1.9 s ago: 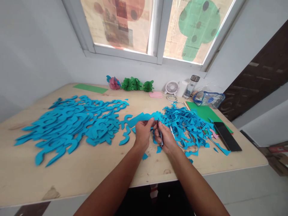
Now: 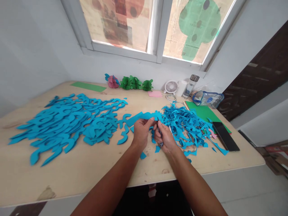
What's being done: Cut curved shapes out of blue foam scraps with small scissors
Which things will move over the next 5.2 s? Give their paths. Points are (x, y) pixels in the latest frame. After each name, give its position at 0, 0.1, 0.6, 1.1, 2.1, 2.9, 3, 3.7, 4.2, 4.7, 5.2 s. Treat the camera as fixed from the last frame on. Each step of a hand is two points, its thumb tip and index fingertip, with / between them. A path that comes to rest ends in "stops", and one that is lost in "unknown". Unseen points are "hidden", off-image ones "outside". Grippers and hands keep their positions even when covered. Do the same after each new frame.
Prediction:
blue foam strip: (144, 117) (144, 117) (145, 116) (146, 116) (148, 118) (149, 120) (149, 120) (150, 122) (150, 123) (150, 122) (147, 117)
right hand: (158, 121)/(156, 129) (158, 121)/(156, 129) (158, 121)/(156, 129) (158, 122)/(155, 130) (155, 122)/(154, 132) (155, 123)/(153, 132) (154, 124)/(153, 133) (154, 124)/(153, 133) (151, 126)/(152, 136) (152, 125)/(152, 136) (156, 122)/(154, 130)

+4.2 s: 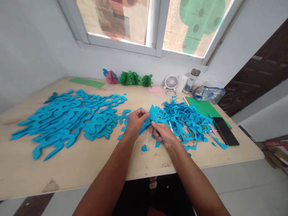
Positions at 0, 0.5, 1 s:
blue foam strip: (150, 118) (150, 118) (146, 112)
right hand: (151, 121)/(151, 131) (152, 121)/(152, 131) (156, 117)/(154, 126)

